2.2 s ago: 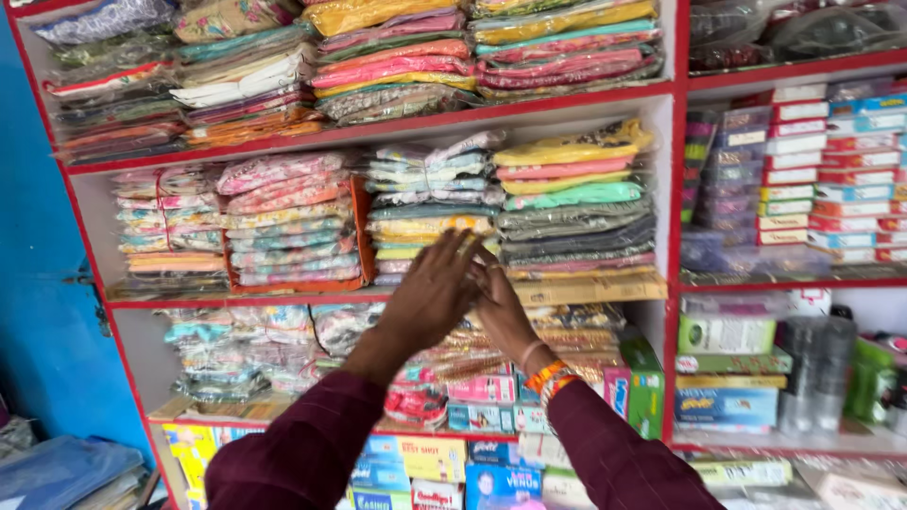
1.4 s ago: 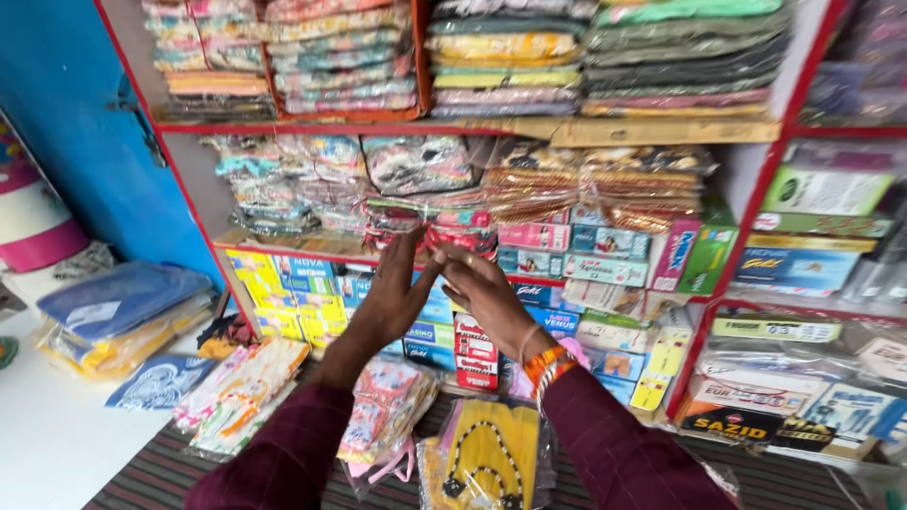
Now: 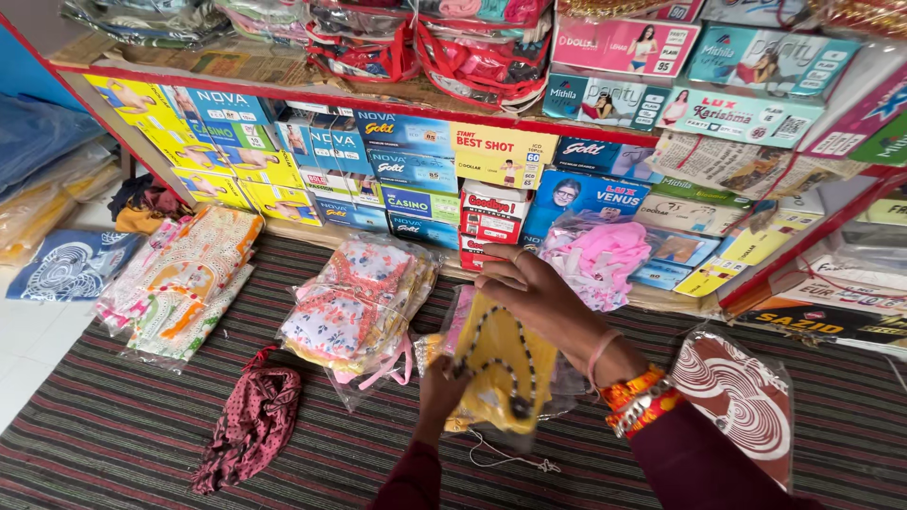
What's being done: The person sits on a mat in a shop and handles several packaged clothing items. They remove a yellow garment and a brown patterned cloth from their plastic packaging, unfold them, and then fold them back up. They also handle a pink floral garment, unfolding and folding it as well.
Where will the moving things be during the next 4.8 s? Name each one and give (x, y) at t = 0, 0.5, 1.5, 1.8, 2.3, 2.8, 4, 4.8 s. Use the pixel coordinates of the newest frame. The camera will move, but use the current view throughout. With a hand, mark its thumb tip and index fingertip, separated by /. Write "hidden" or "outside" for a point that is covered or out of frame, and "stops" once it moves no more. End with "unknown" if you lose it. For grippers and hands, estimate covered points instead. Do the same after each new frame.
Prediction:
packaged yellow garment with black beads: (503, 361) (409, 348) (344, 346) (348, 319) (345, 319) (224, 409) (365, 426) (365, 330)
maroon patterned dusting cloth: (252, 422) (267, 410) (279, 400) (280, 407) (257, 300) (398, 350) (295, 306) (328, 326)
left hand: (474, 370)/(455, 362) (463, 289)/(459, 259) (283, 420)/(276, 415) (294, 428)/(286, 426) (210, 277)/(223, 276) (423, 376)/(350, 282) (275, 293)/(243, 242) (380, 386)/(365, 298)
right hand: (485, 287)/(486, 257) (444, 320)/(462, 228) (390, 311)/(390, 320) (403, 293)/(403, 270) (404, 264)/(385, 253) (462, 257)/(373, 219) (496, 251)/(399, 229) (474, 256)/(398, 249)

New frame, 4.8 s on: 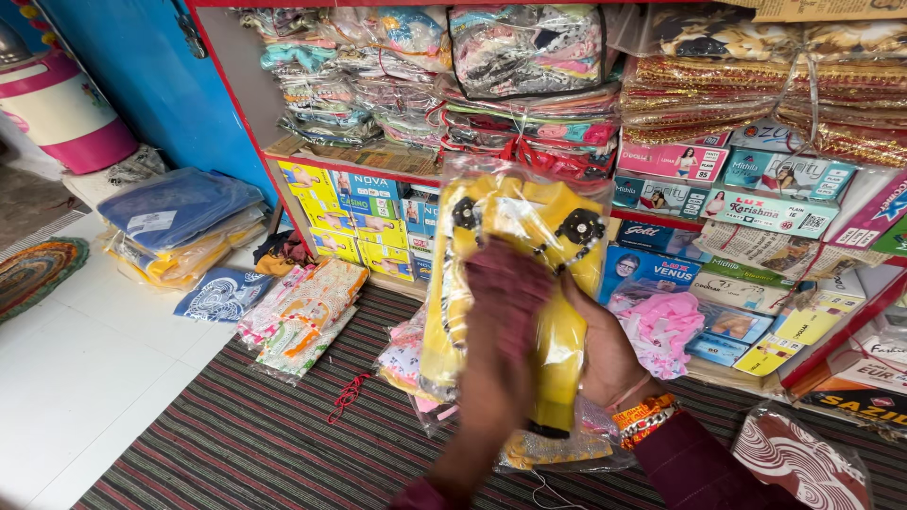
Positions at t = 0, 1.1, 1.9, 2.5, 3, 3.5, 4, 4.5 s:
packaged yellow garment with black beads: (527, 290) (527, 270) (513, 243) (555, 300) (520, 324) (538, 326) (516, 289) (547, 271)
maroon patterned dusting cloth: (507, 290) (527, 304) (462, 295) (468, 285) (434, 258) (450, 315) (412, 288) (478, 268)
left hand: (520, 329)/(516, 287) (534, 357)/(514, 308) (486, 313)/(480, 290) (494, 303)/(478, 276) (463, 269)/(449, 235) (441, 268)/(448, 256) (423, 265)/(408, 249) (496, 304)/(481, 267)
right hand: (569, 274)/(531, 268) (584, 268)/(540, 256) (560, 278)/(582, 235) (600, 259)/(560, 248) (551, 292)/(507, 282) (614, 266)/(570, 255) (574, 280)/(550, 268) (589, 267)/(550, 260)

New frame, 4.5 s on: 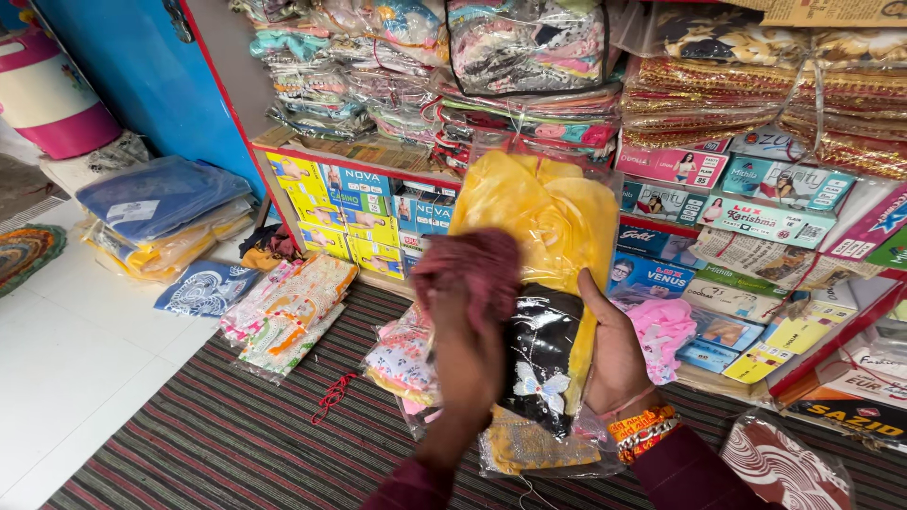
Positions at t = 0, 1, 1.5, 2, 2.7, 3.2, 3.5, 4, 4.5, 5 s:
packaged yellow garment with black beads: (541, 276) (526, 284) (545, 267) (486, 259) (531, 272) (514, 301) (514, 341) (522, 332) (514, 335) (517, 338)
maroon patterned dusting cloth: (471, 272) (426, 328) (547, 332) (515, 300) (441, 291) (387, 288) (385, 313) (340, 298) (358, 462) (358, 462)
left hand: (488, 309)/(473, 270) (473, 313)/(457, 284) (543, 379)/(543, 357) (548, 349)/(534, 317) (462, 331)/(460, 307) (388, 272)/(394, 256) (439, 289)/(435, 274) (362, 280)/(349, 286) (408, 290)/(406, 277) (446, 268)/(454, 277)
right hand: (585, 273)/(544, 264) (587, 272)/(576, 256) (585, 265)/(539, 266) (558, 292)/(517, 276) (586, 274)/(537, 260) (570, 288)/(536, 282) (569, 293)/(550, 281) (573, 298)/(556, 277) (574, 301)/(562, 282) (582, 289)/(557, 284)

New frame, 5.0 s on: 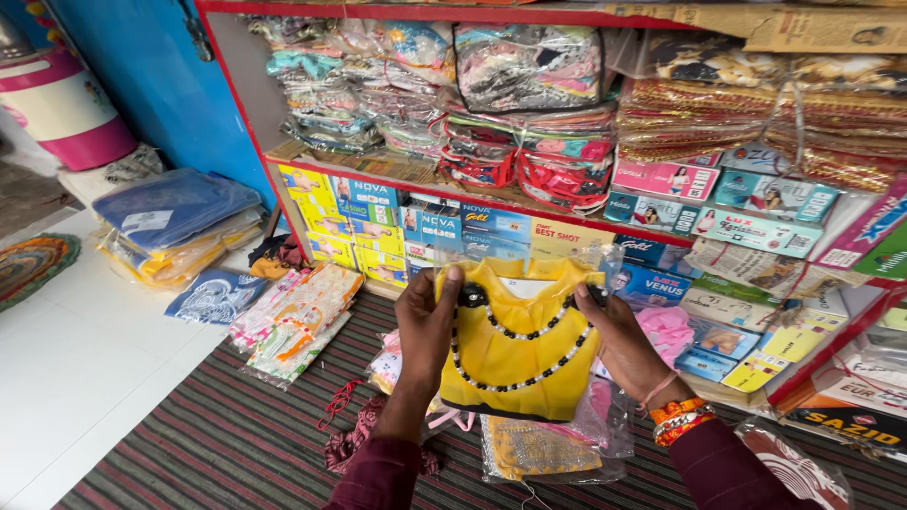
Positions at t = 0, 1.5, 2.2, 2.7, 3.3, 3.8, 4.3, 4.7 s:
packaged yellow garment with black beads: (520, 337) hidden hidden hidden outside outside hidden hidden
left hand: (454, 271)/(461, 280) outside (896, 43)/outside outside outside outside outside unknown
right hand: (581, 290)/(557, 287) outside outside outside outside outside outside outside

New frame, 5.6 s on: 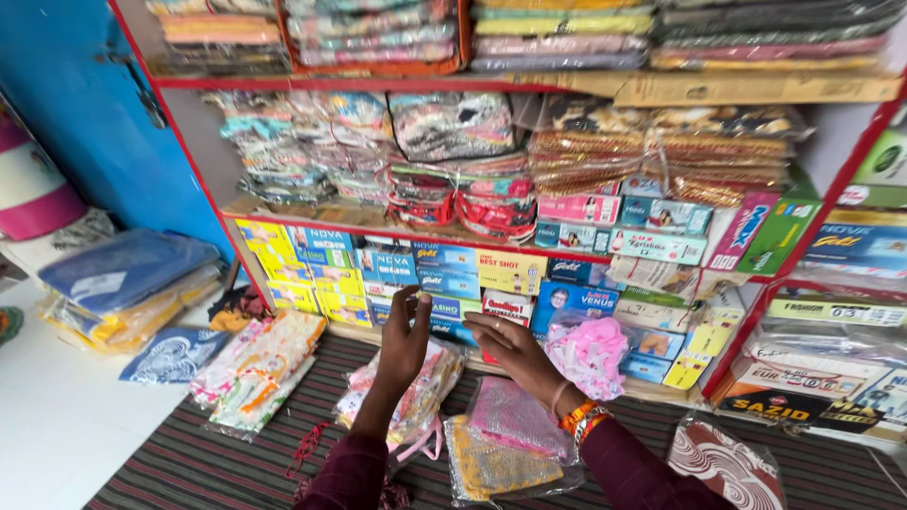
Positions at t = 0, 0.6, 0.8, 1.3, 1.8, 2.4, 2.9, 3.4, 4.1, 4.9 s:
maroon patterned dusting cloth: (393, 492) (393, 492) (393, 492) (367, 467) (360, 449) (525, 429) (529, 436) (467, 426) (495, 429) (559, 504)
packaged pink garment with silver embroidery: (513, 415) (513, 415) (513, 415) (513, 415) (513, 415) (513, 415) (514, 401) (479, 374) (482, 384) (503, 426)
left hand: (429, 296)/(420, 284) (371, 435)/(351, 410) (379, 442)/(350, 416) (379, 479)/(340, 442) (361, 447)/(346, 468) (501, 413)/(488, 428) (502, 418)/(505, 420) (477, 417)/(476, 418) (480, 420)/(474, 422) (543, 459)/(541, 470)
right hand: (478, 334)/(468, 317) (480, 389)/(482, 363) (478, 408)/(475, 367) (517, 423)/(504, 378) (543, 428)/(535, 383) (568, 426)/(565, 380) (570, 421)/(570, 380) (568, 421)/(569, 378) (585, 423)/(585, 386) (728, 508)/(748, 497)

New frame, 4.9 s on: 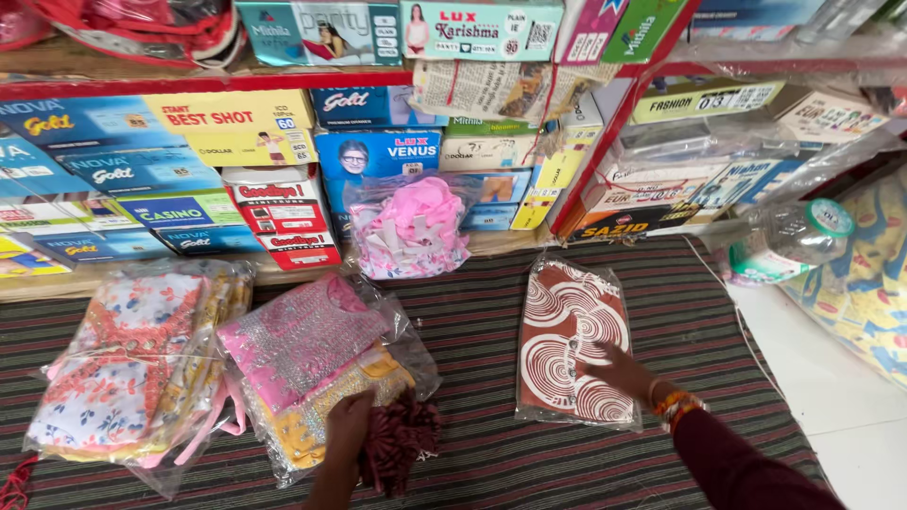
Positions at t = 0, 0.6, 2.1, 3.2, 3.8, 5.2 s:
maroon patterned dusting cloth: (400, 439) (366, 453) hidden outside outside outside
packaged brown cloth with white swirls: (574, 341) (535, 341) outside outside outside outside
left hand: (374, 387)/(376, 394) (330, 397)/(337, 403) unknown
right hand: (576, 365)/(590, 339) (548, 353)/(547, 353) (161, 290)/(164, 230) (316, 274)/(279, 263) (306, 341)/(308, 290) (234, 268)/(243, 275)

